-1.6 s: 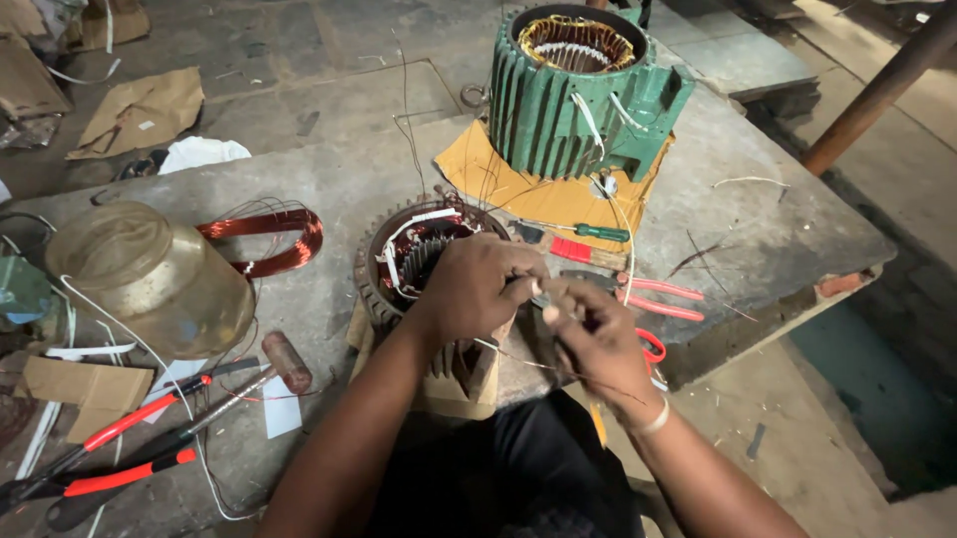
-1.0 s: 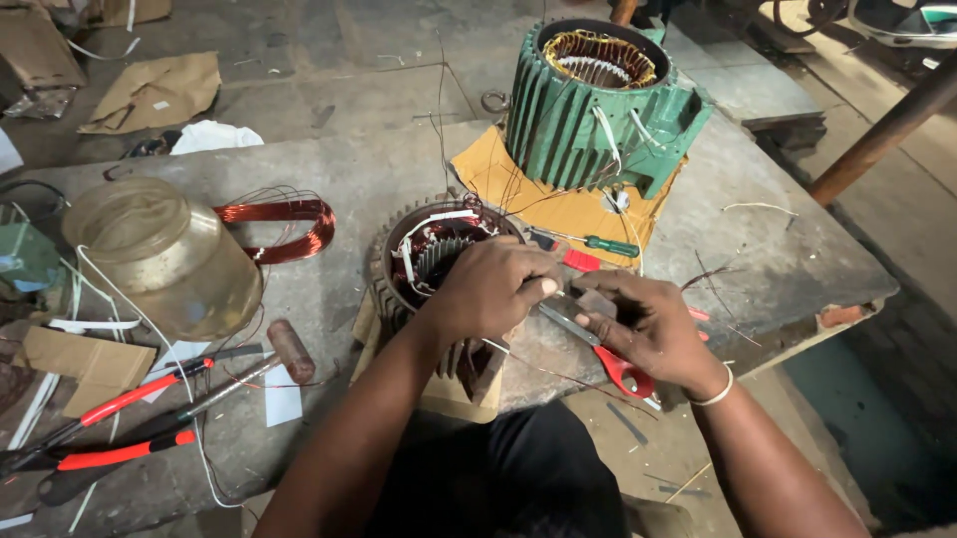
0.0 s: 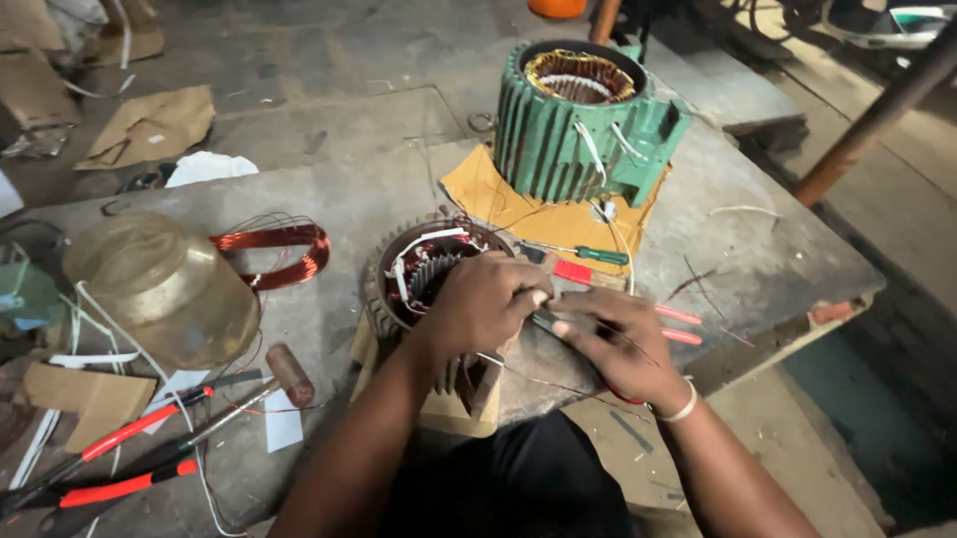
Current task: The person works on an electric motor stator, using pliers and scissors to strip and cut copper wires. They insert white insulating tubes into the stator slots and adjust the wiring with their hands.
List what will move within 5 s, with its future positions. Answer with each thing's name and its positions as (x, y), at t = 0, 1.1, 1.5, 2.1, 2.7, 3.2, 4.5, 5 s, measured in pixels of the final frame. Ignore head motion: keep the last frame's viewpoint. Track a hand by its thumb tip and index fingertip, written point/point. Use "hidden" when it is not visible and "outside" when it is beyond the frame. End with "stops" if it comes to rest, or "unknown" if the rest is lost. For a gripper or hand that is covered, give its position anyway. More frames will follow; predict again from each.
scraper blade with yellow end: (586, 323) (587, 390) (648, 404) (603, 317) hidden hidden hidden hidden
left hand: (544, 300)/(549, 295) (548, 306)/(547, 292) (547, 313)/(546, 301) (539, 319)/(540, 313) (543, 315)/(546, 313) (536, 318)/(536, 316) (532, 300)/(537, 290) (530, 299)/(540, 291)
right hand: (568, 340)/(566, 313) (580, 326)/(584, 303) (632, 361)/(613, 355) (546, 326)/(567, 332) (582, 339)/(603, 311) (596, 377)/(596, 368) (555, 329)/(543, 300) (586, 325)/(577, 294)

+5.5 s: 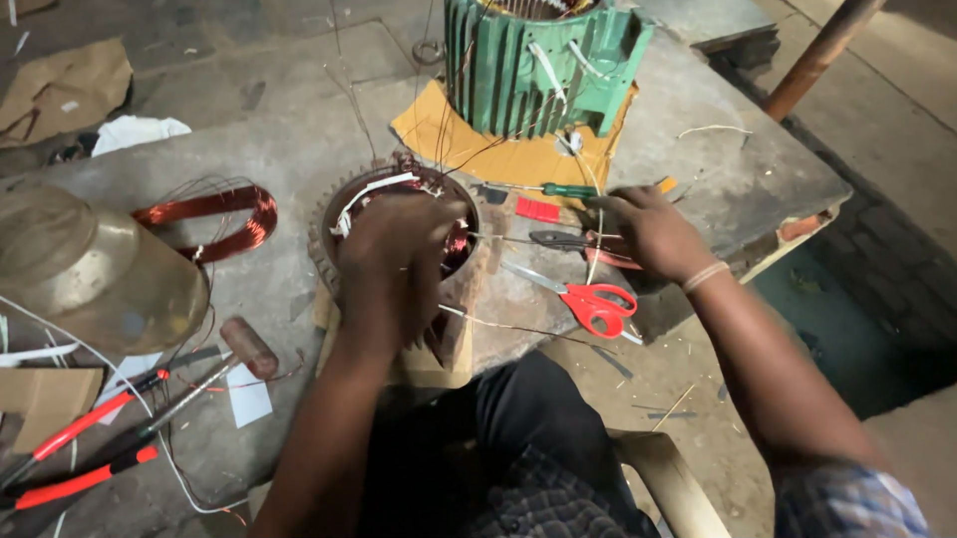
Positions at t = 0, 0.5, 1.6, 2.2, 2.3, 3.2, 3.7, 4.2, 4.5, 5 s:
red-handled scissors: (580, 300) (508, 308) outside outside outside (341, 359) (363, 367) stops
short white insulating tube: hidden hidden hidden hidden hidden (204, 482) (270, 408) (187, 188) (172, 158) (200, 166)
copper lead wire with white sleeve: (516, 329) (516, 329) (516, 329) (516, 329) (516, 329) (516, 329) (500, 298) (279, 197) (241, 209) (241, 220)
left hand: (437, 231)/(447, 221) (330, 483)/(329, 463) outside outside outside (194, 490)/(221, 473) (285, 420)/(288, 391) (207, 207)/(211, 171) (182, 176)/(183, 142) (211, 180)/(209, 149)
right hand: (606, 251)/(598, 211) (547, 322)/(546, 281) outside outside outside (361, 369)/(372, 357) (503, 337)/(512, 311) (330, 213)/(315, 187) (298, 224)/(279, 199) (292, 232)/(269, 210)

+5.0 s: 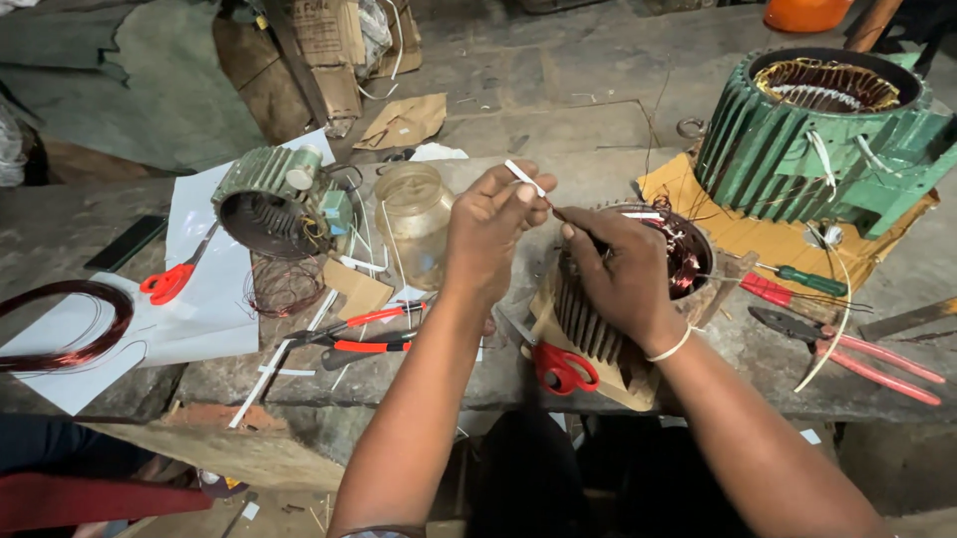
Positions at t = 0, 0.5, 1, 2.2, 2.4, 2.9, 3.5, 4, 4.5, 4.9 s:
short white insulating tube: (525, 178) (588, 233) (608, 248) (637, 278) (632, 276) (673, 292) (716, 309) (729, 316) stops
copper lead wire with white sleeve: (556, 211) (570, 208) (595, 204) (635, 263) (633, 263) (678, 295) (731, 334) (735, 322) stops
left hand: (530, 187)/(531, 169) (592, 243)/(598, 227) (608, 263)/(615, 250) (612, 285)/(626, 266) (605, 284)/(626, 270) (661, 276)/(675, 266) (674, 296)/(690, 289) (690, 305)/(699, 299) (688, 300)/(691, 294) (686, 295)/(708, 291)
right hand: (573, 231)/(563, 213) (611, 289)/(616, 275) (621, 286)/(627, 281) (652, 259)/(648, 255) (651, 258)/(651, 246) (691, 402)/(695, 403) (737, 343)/(730, 331) (717, 326)/(712, 327) (706, 317)/(703, 318) (711, 314)/(714, 340)

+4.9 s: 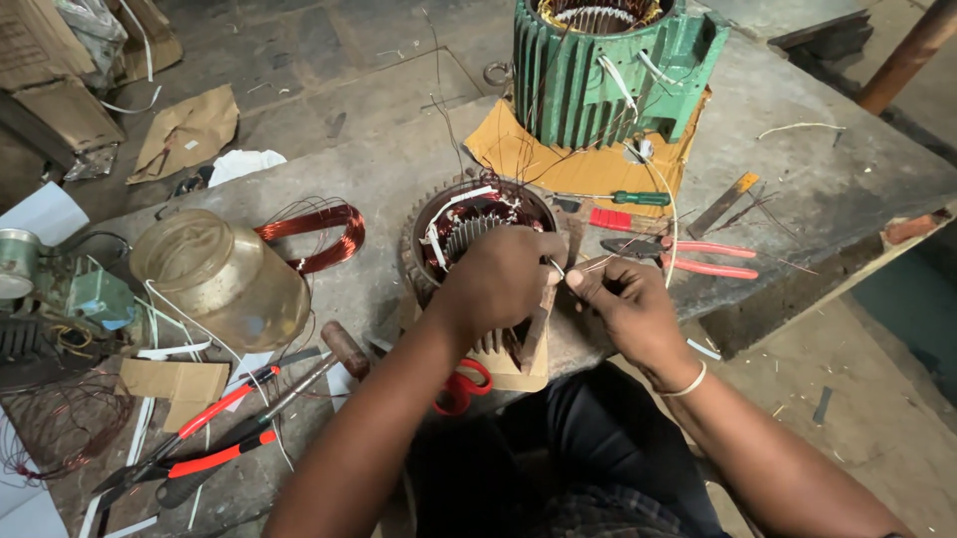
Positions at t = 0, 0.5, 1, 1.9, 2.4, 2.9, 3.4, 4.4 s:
short white insulating tube: (589, 266) (587, 300) (565, 284) (561, 280) (575, 290) (564, 280) (573, 289) (571, 289)
copper lead wire with white sleeve: (595, 265) (594, 308) (573, 292) (588, 317) (593, 309) (571, 286) (592, 310) (594, 312)
left hand: (542, 270)/(562, 259) (556, 269)/(559, 269) (546, 286)/(550, 274) (538, 276)/(543, 271) (547, 276)/(560, 271) (540, 280)/(556, 273) (540, 278)/(561, 274) (539, 283)/(561, 280)
right hand: (572, 276)/(583, 299) (589, 273)/(589, 282) (576, 298)/(574, 285) (588, 301)/(570, 276) (622, 314)/(623, 307) (585, 300)/(576, 279) (643, 316)/(638, 290) (724, 291)/(700, 238)

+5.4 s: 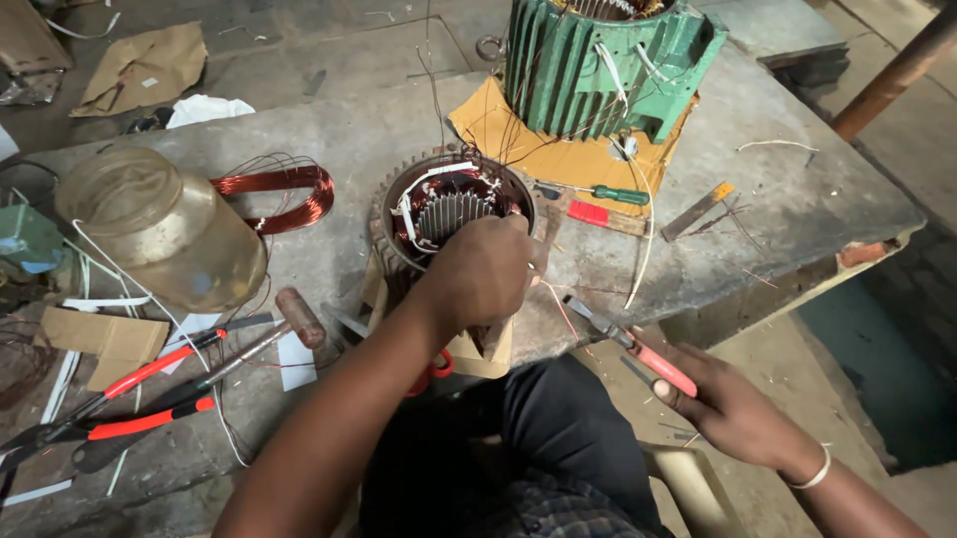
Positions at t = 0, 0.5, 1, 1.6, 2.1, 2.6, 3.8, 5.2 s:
pink-handled pliers: (631, 344) (614, 323) (644, 371) (622, 323) (616, 320) (663, 361) (641, 368) (580, 312)
copper lead wire with white sleeve: (561, 309) (558, 309) (562, 299) (553, 281) (566, 285) (580, 290) (573, 296) (556, 253)
left hand: (523, 270)/(536, 270) (525, 264)/(528, 270) (534, 273)/(535, 269) (531, 271)/(536, 267) (526, 281)/(521, 271) (548, 265)/(549, 256) (543, 262)/(552, 267) (563, 238)/(576, 216)
right hand: (661, 393)/(648, 345) (638, 365)/(639, 320) (653, 422)/(639, 377) (648, 367)/(659, 307) (626, 361)/(631, 315) (667, 406)/(670, 354) (656, 410)/(631, 382) (555, 342)/(562, 311)

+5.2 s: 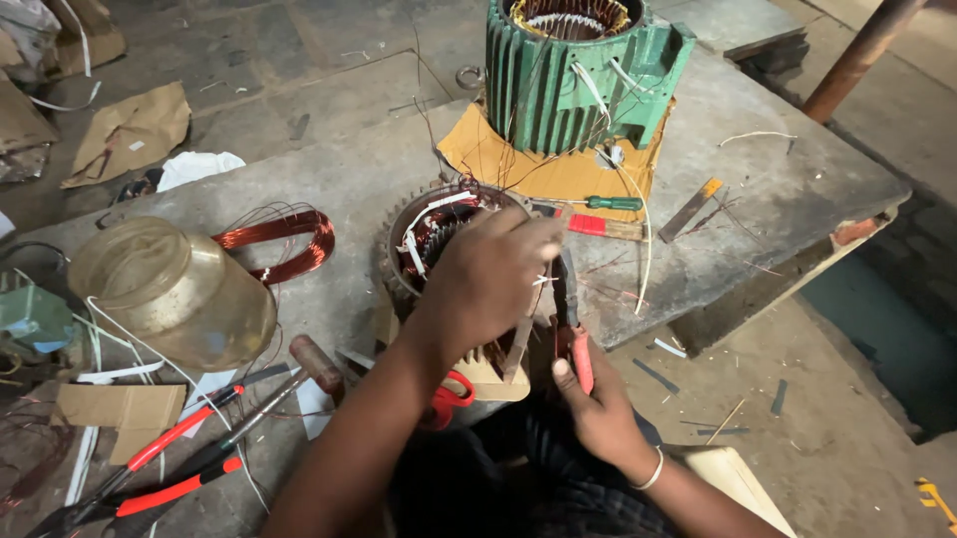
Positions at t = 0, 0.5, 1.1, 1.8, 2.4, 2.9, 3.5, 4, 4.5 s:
pink-handled pliers: (576, 332) (579, 302) (622, 420) (624, 312) (612, 297) (630, 307) (616, 309) (624, 316) (616, 310)
copper lead wire with white sleeve: (544, 279) (514, 279) (514, 279) (535, 286) (531, 286) (535, 293) stops
left hand: (548, 265)/(558, 241) (630, 275)/(625, 273) (678, 212)/(674, 200) (515, 276)/(529, 269) (519, 287)/(526, 282) (523, 294)/(533, 288) stops
right hand: (556, 363)/(559, 331) (565, 368)/(562, 361) (627, 474)/(622, 453) (676, 349)/(655, 289) (670, 322)/(639, 275) (672, 347)/(654, 283) (662, 340)/(643, 294) (671, 354)/(655, 292) (670, 340)/(650, 289)

